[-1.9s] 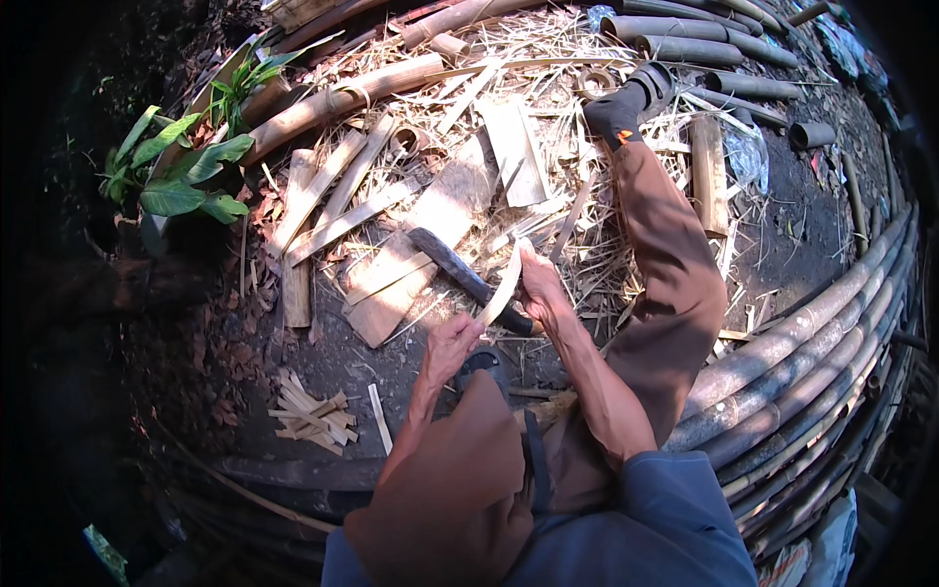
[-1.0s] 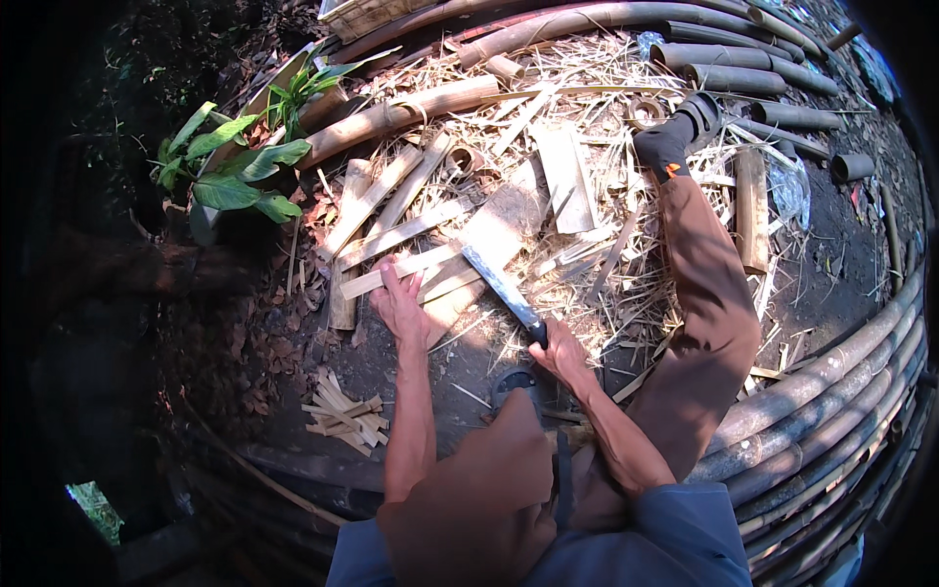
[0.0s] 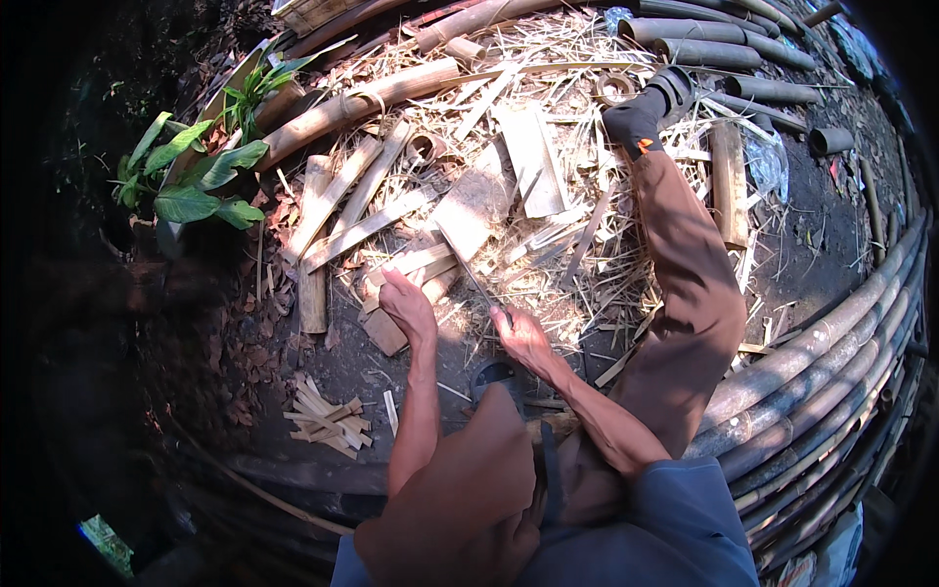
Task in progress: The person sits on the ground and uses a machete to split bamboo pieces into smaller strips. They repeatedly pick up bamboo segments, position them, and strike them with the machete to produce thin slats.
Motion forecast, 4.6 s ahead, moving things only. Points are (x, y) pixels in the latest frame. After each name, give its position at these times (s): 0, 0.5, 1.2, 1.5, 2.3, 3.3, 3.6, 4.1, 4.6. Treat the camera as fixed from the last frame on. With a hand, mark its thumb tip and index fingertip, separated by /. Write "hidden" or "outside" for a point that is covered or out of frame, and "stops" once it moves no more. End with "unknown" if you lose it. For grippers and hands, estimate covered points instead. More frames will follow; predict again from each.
machete: (474, 279) (479, 282) (441, 292) (489, 282) (468, 274) (441, 275) (442, 274) (471, 269) (483, 271)
thin pale bamboo strip: (409, 264) (406, 272) (411, 272) (419, 267) (410, 283) (410, 257) (409, 256) (402, 258) (407, 251)
left hand: (385, 264)/(409, 267) (381, 269)/(395, 267) (390, 275)/(405, 274) (410, 266)/(419, 260) (379, 298)/(400, 291) (373, 271)/(388, 272) (377, 266)/(395, 264) (378, 268)/(393, 267) (380, 261)/(398, 261)
right hand: (490, 316)/(501, 316) (499, 320)/(512, 334) (483, 327)/(501, 338) (511, 311)/(523, 335) (492, 307)/(508, 323) (474, 315)/(489, 319) (483, 309)/(501, 317) (490, 303)/(503, 315) (500, 290)/(513, 309)

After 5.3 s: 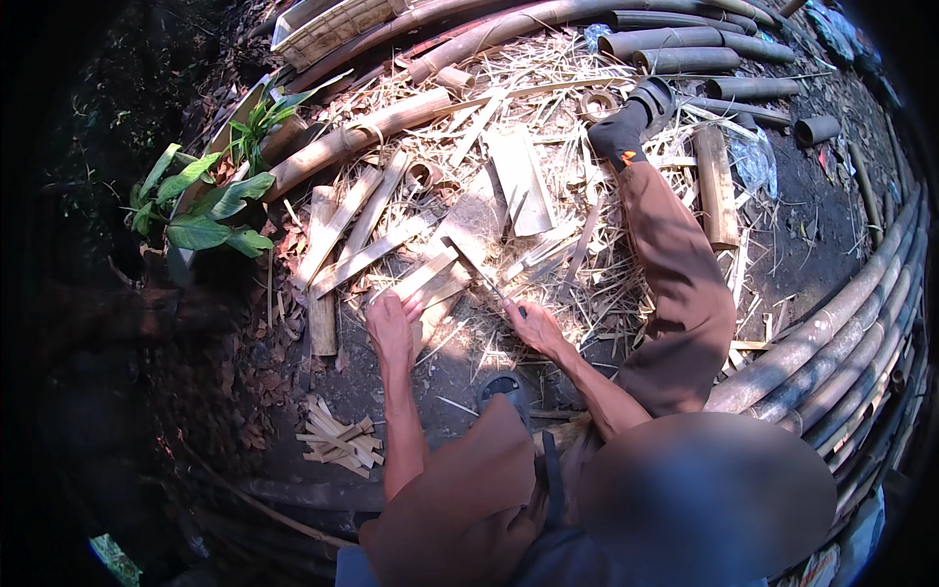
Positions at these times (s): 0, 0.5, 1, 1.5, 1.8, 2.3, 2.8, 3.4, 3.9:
machete: (486, 277) (484, 303) (484, 303) (484, 303) (484, 303) (493, 290) (488, 299) (473, 285) (475, 277)
thin pale bamboo strip: (415, 280) (448, 324) (474, 337) (497, 336) (401, 367) (329, 432) hidden hidden hidden
flat bamboo slat: hidden (411, 307) (411, 307) (411, 307) (411, 307) (411, 307) (420, 298) (400, 292) (417, 274)
left hand: (389, 295)/(404, 295) (385, 369)/(407, 355) (440, 383)/(439, 382) (493, 366)/(499, 375) (409, 392)/(422, 398) (372, 394)/(364, 391) (398, 319)/(388, 317) (384, 295)/(383, 300) (410, 267)/(412, 254)
right hand: (505, 302)/(515, 320) (497, 270)/(477, 278) (521, 275)/(507, 281) (527, 269)/(520, 280) (597, 253)/(591, 275) (536, 330)/(534, 299) (519, 331)/(526, 320) (496, 313)/(511, 315) (504, 322)/(508, 303)

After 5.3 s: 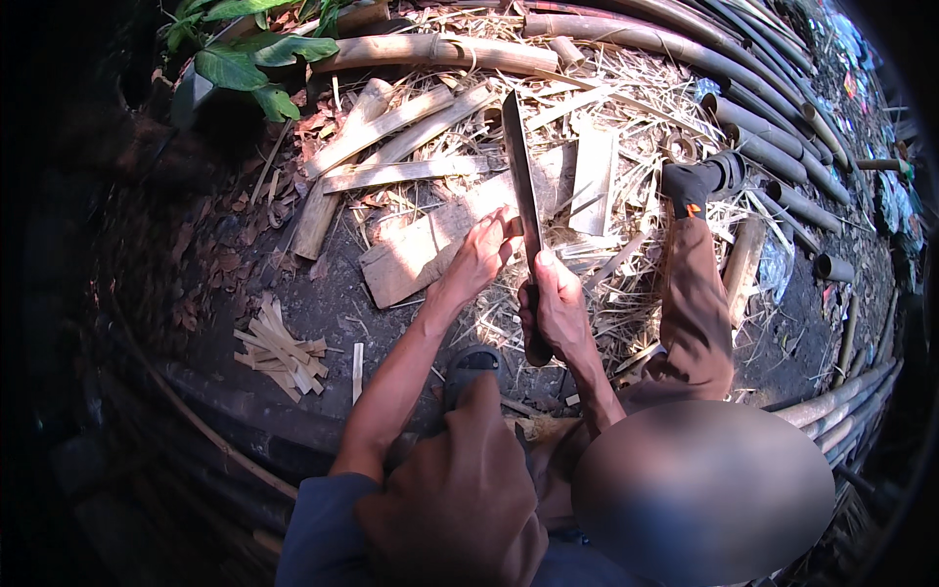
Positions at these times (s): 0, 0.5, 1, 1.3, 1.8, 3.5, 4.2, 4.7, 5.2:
machete: (527, 213) (518, 201) (524, 184) (526, 186) (518, 156) (479, 238) (491, 228) (494, 238) (502, 231)
flat bamboo slat: (511, 229) (510, 224) (516, 216) (505, 223) (504, 189) (483, 239) (474, 229) (478, 232) (494, 224)
thin pale bamboo strip: hidden hidden hidden hidden hidden hidden (507, 211) (487, 224) (510, 214)
left hand: (509, 244)/(508, 210) (507, 240)/(515, 209) (513, 233)/(522, 203) (494, 272)/(473, 226) (432, 296)/(430, 282) (439, 215)/(444, 242) (425, 210)/(437, 234) (447, 218)/(451, 233) (464, 209)/(465, 235)
right hand: (541, 255)/(526, 278) (530, 256)/(530, 227) (532, 252)/(532, 225) (529, 246)/(528, 223) (517, 246)/(519, 207) (476, 292)/(493, 275) (489, 275)/(486, 283) (488, 276)/(484, 286) (504, 270)/(501, 289)

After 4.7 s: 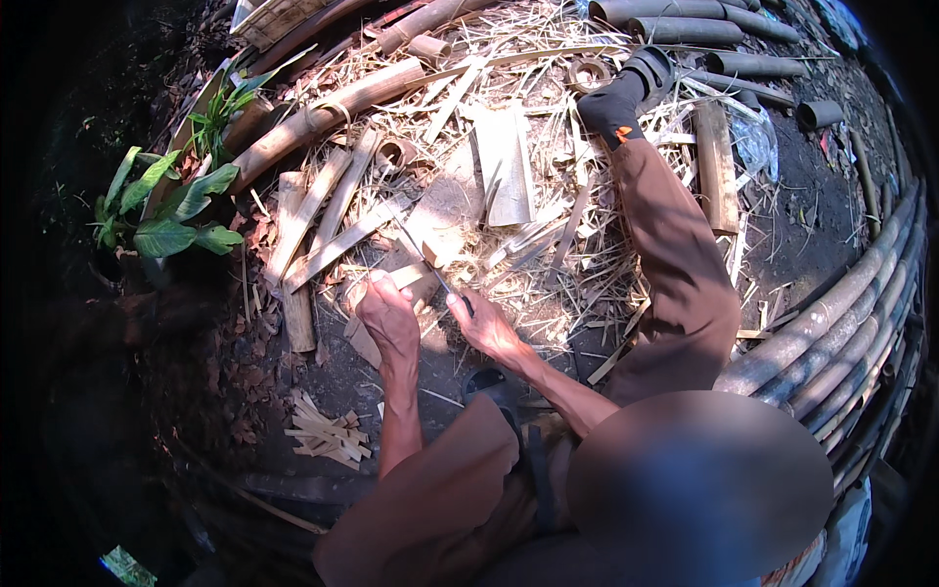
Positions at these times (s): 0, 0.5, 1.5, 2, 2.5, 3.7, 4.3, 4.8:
machete: (434, 267) (439, 257) (439, 271) (436, 275) (418, 286) (449, 284) (467, 321) (472, 306)
flat bamboo slat: (403, 277) (439, 266) (382, 321) (387, 311) (360, 313) (377, 329) (372, 398) (372, 398)
thin pale bamboo strip: (430, 252) (446, 233) (441, 222) (422, 225) (418, 235) (483, 165) (462, 170) (490, 284)
left hand: (376, 276)/(393, 282) (385, 261)/(402, 281) (380, 262)/(384, 274) (377, 258)/(377, 271) (375, 259)/(378, 273) (321, 316)/(346, 320) (461, 210)/(449, 191) (477, 337)/(488, 347)
right hand: (448, 302)/(456, 310) (461, 290)/(473, 305) (460, 302)/(464, 311) (456, 298)/(469, 310) (440, 318)/(449, 314) (469, 317)/(483, 327) (489, 338)/(502, 321) (500, 210)/(470, 244)

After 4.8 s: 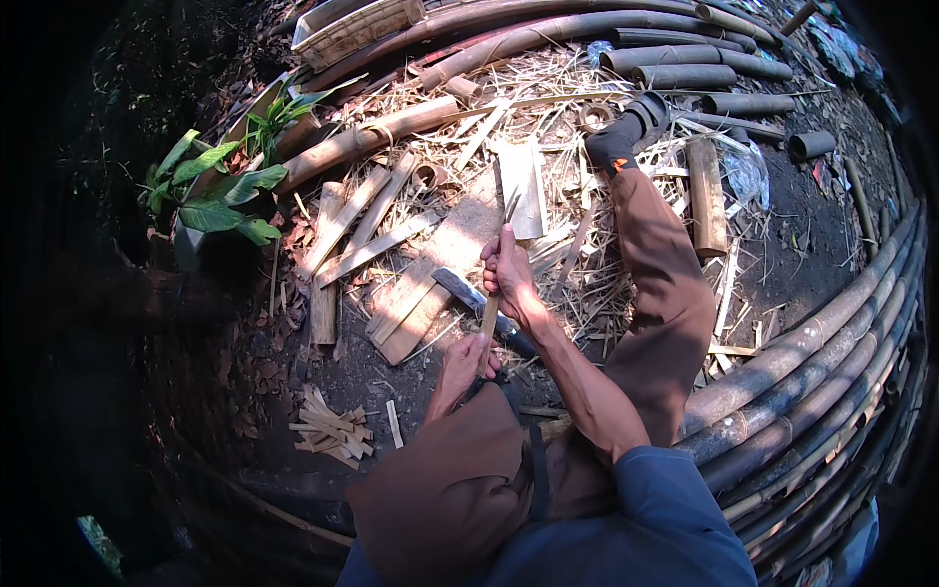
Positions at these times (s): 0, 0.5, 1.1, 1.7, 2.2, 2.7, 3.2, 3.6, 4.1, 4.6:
machete: (481, 307) (481, 307) (477, 307) (462, 302) (465, 296) (433, 302) (470, 294) (472, 295) (462, 292) (445, 293)
thin pale bamboo strip: (496, 286) (491, 328) (373, 285) (394, 295) (412, 290) (423, 284) (412, 283) (425, 308) (412, 289) (415, 287)
left hand: (482, 336)/(492, 348) (490, 342)/(495, 351) (369, 285)/(357, 277) (359, 292)/(376, 284) (393, 291)/(412, 295) (396, 289)/(414, 297) (431, 276)/(430, 269) (399, 301)/(426, 310) (378, 303)/(396, 301) (380, 298)/(394, 298)
right hand: (507, 225)/(481, 253) (471, 250)/(466, 288) (508, 343)/(523, 317) (488, 340)/(502, 339) (481, 336)/(493, 337) (473, 335)/(488, 339) (494, 323)/(503, 338) (492, 324)/(507, 335) (480, 331)/(495, 335) (468, 332)/(482, 333)

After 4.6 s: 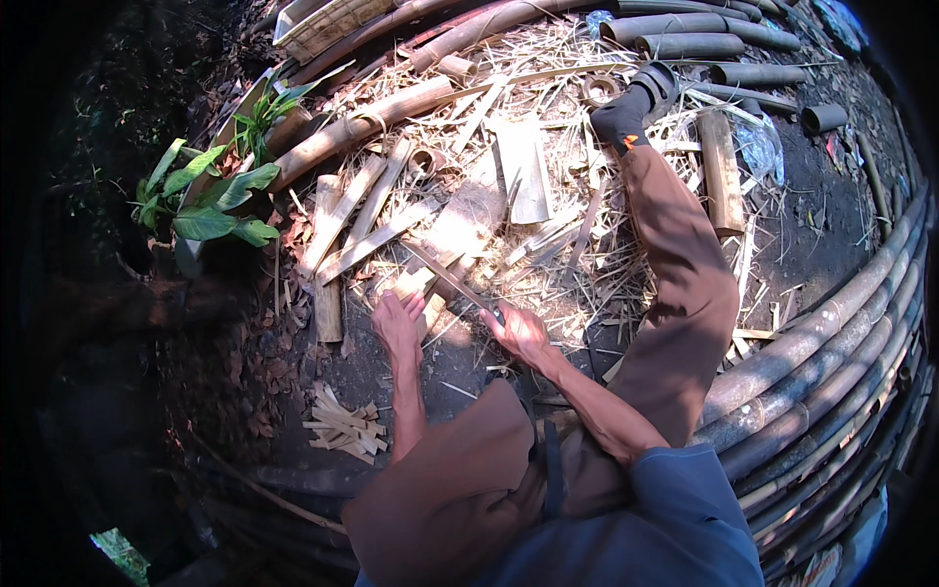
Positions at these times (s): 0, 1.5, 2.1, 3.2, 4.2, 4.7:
machete: (453, 282) (466, 276) (491, 267) (495, 294) (501, 277) (510, 286)
thin pale bamboo strip: (421, 279) (425, 271) (433, 263) (507, 302) (354, 380) (340, 412)
left hand: (385, 291)/(401, 290) (400, 275)/(421, 276) (401, 273)/(420, 275) (465, 355)/(463, 330) (371, 392)/(385, 397) (400, 344)/(378, 338)
right hand: (479, 321)/(494, 321) (497, 308)/(514, 318) (499, 301)/(517, 307) (524, 247)/(519, 257) (531, 300)/(532, 295) (538, 327)/(546, 313)

